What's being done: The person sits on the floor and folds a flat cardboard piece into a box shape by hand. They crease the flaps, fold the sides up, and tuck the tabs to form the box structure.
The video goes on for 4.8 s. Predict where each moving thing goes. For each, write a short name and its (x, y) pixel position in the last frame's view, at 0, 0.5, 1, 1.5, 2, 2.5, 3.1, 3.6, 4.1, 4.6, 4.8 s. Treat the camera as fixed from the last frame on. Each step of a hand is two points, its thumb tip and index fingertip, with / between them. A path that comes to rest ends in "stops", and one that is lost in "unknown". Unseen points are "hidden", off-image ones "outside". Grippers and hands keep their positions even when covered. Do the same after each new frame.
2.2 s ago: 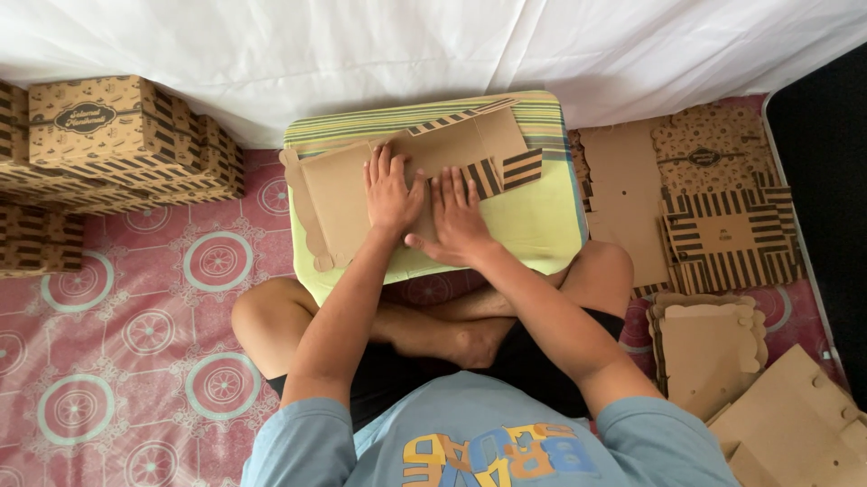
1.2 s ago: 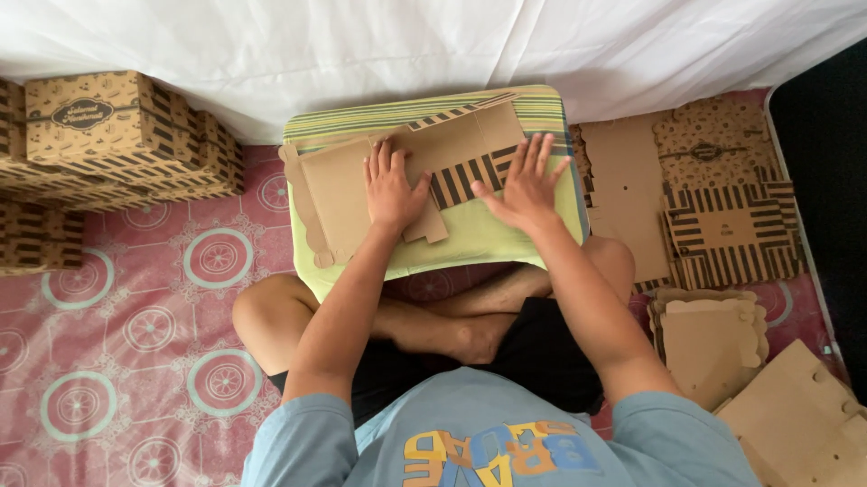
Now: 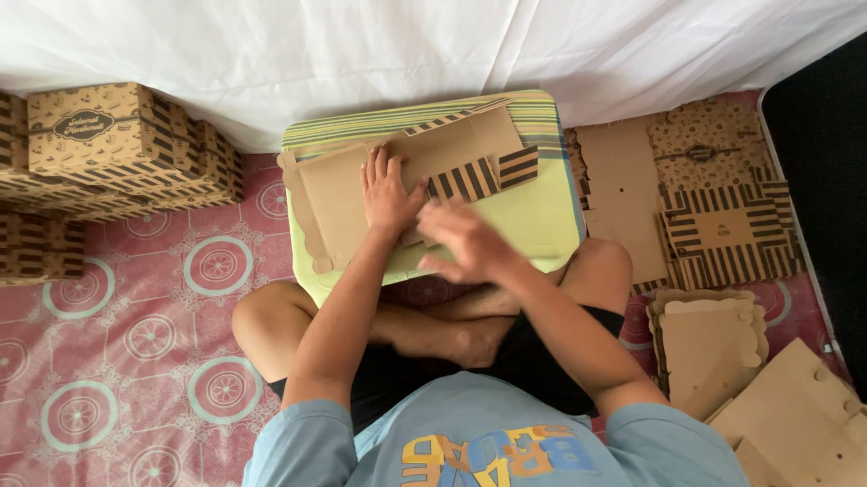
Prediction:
brown cardboard box blank with striped flaps: (415, 176) (414, 175) (413, 175) (413, 175) (415, 174) (412, 174) (413, 174) (416, 174) (421, 180) (473, 177) (472, 177)
left hand: (426, 182)/(405, 161) (422, 182)/(405, 161) (414, 170)/(406, 160) (424, 175)/(405, 161) (422, 181)/(404, 160) (413, 169)/(406, 159) (419, 171)/(406, 160) (418, 170)/(406, 160) (381, 253)/(367, 219) (412, 251)/(406, 225) (429, 229)/(412, 197)
right hand: (419, 266)/(416, 232) (464, 182)/(512, 141) (412, 224)/(451, 171) (383, 285)/(401, 215) (504, 167)/(552, 127) (442, 198)/(489, 149) (393, 251)/(425, 189) (442, 240)/(429, 214) (519, 181)/(556, 146) (583, 187)/(618, 169) (499, 265)/(506, 257)

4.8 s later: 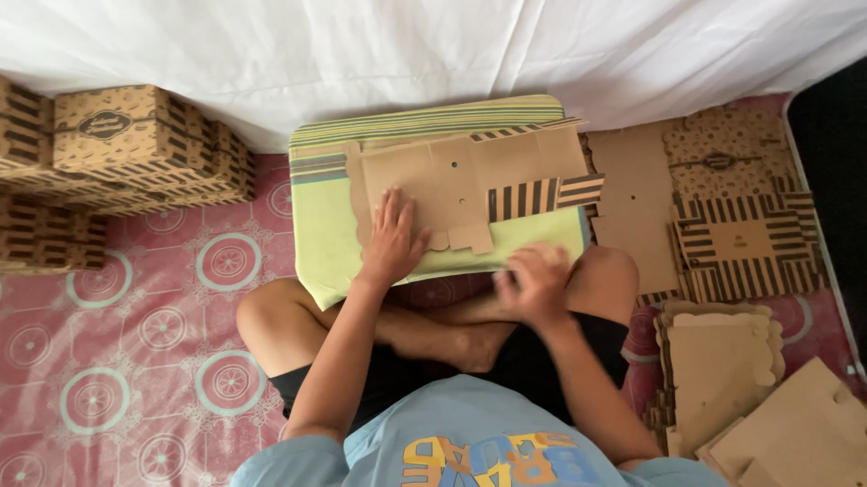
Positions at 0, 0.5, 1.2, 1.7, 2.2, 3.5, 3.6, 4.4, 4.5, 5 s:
right hand: (498, 273)/(505, 265) (433, 267)/(450, 218) (415, 288)/(446, 228) (421, 281)/(451, 227) (421, 278)/(454, 223) (420, 274)/(453, 219) (419, 267)/(452, 215) (418, 256)/(449, 205) (414, 256)/(448, 205) (420, 268)/(444, 218)

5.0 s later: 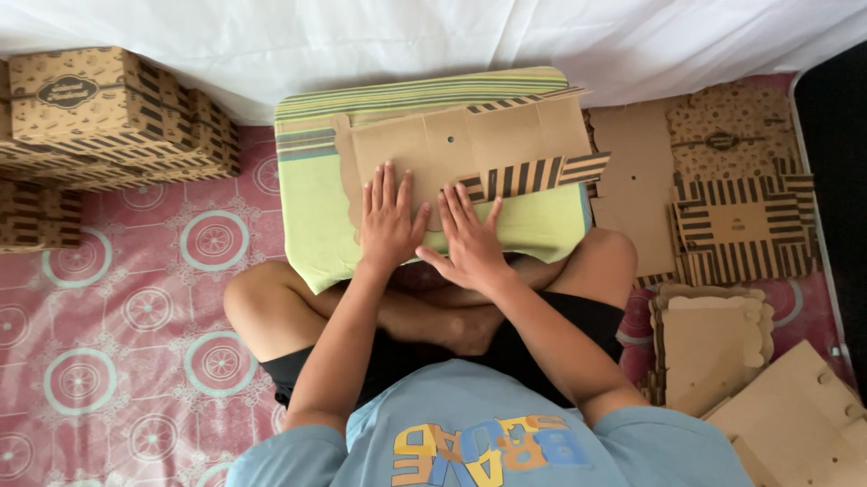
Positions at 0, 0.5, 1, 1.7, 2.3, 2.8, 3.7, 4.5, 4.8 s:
right hand: (414, 252)/(439, 199) (407, 259)/(435, 200) (398, 221)/(433, 173) (407, 262)/(443, 202) (412, 274)/(443, 211) (413, 255)/(440, 195) (411, 249)/(436, 189) (412, 246)/(438, 187) (415, 238)/(438, 186)

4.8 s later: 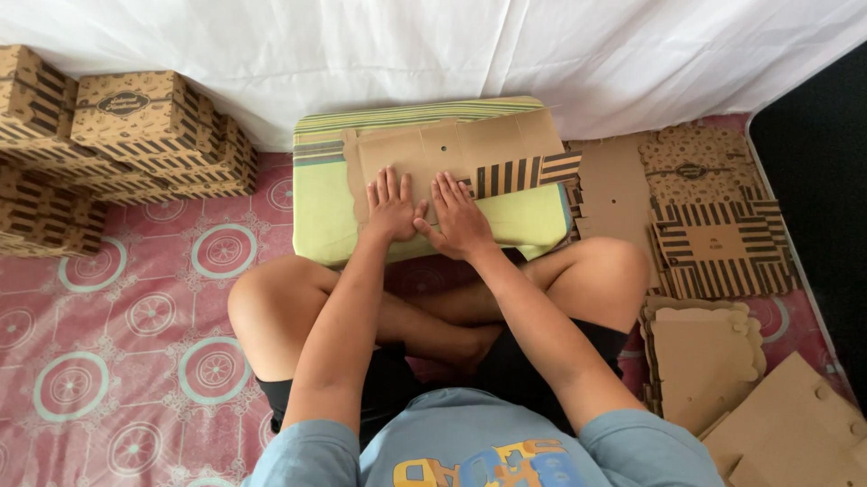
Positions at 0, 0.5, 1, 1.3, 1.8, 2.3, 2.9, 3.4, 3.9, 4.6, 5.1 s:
brown cardboard box blank with striped flaps: (461, 161) (461, 161) (459, 161) (460, 160) (459, 159) (460, 156) (459, 158) (457, 142) stops
left hand: (427, 200)/(406, 176) (427, 205)/(407, 178) (427, 206)/(407, 179) (424, 206)/(407, 178) (425, 205)/(407, 178) (411, 209)/(408, 187) (372, 231)/(370, 217) (412, 242)/(410, 233) (403, 232)/(391, 208) (403, 234)/(391, 209) (402, 234)/(400, 211)
right hand: (411, 224)/(433, 184) (411, 230)/(432, 189) (406, 220)/(436, 186) (406, 199)/(435, 167) (404, 201)/(434, 167) (431, 258)/(445, 221) (563, 173)/(578, 168) (517, 181)/(527, 170) (441, 242)/(449, 203) (443, 208)/(446, 174) (433, 183)/(452, 160)

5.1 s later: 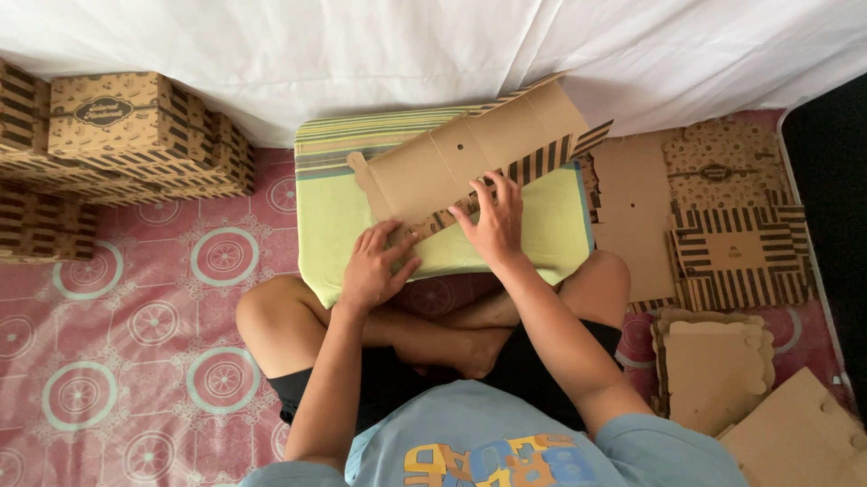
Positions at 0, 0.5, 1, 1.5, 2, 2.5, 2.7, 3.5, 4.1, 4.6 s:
left hand: (418, 261)/(416, 236) (418, 266)/(411, 226) (390, 273)/(402, 227) (407, 258)/(417, 231) (412, 259)/(416, 235) (405, 262)/(404, 220) (410, 263)/(409, 223) (404, 264)/(420, 234) (405, 260)/(414, 230) (405, 263)/(410, 222)
right hand: (451, 206)/(473, 182) (417, 249)/(453, 198) (390, 276)/(413, 222) (380, 319)/(382, 253) (444, 235)/(475, 187) (404, 275)/(438, 213) (398, 288)/(425, 222) (380, 327)/(382, 272) (409, 259)/(445, 204) (391, 293)/(416, 228)

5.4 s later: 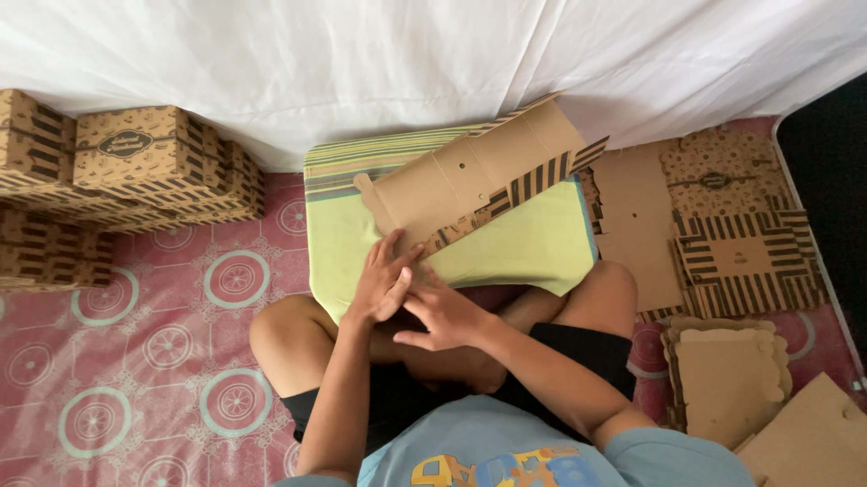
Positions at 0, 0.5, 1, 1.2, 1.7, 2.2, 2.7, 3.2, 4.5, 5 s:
brown cardboard box blank with striped flaps: (480, 179) (480, 176) (479, 177) (481, 179) (480, 177) (477, 177) (479, 178) (480, 178) (417, 247) (436, 259)
left hand: (408, 272)/(423, 247) (403, 267)/(417, 248) (403, 269)/(413, 240) (401, 271)/(415, 240) (412, 270)/(423, 248) (405, 268)/(407, 232) (392, 269)/(393, 226) (430, 297)/(419, 263) (348, 215)/(329, 182) (358, 237)/(357, 250)
right hand: (393, 341)/(388, 292) (428, 266)/(461, 218) (399, 306)/(427, 243) (392, 318)/(413, 252) (436, 270)/(437, 247) (422, 262)/(461, 212) (390, 294)/(411, 243) (589, 171)/(640, 148) (488, 278)/(489, 261) (485, 206)/(495, 162)

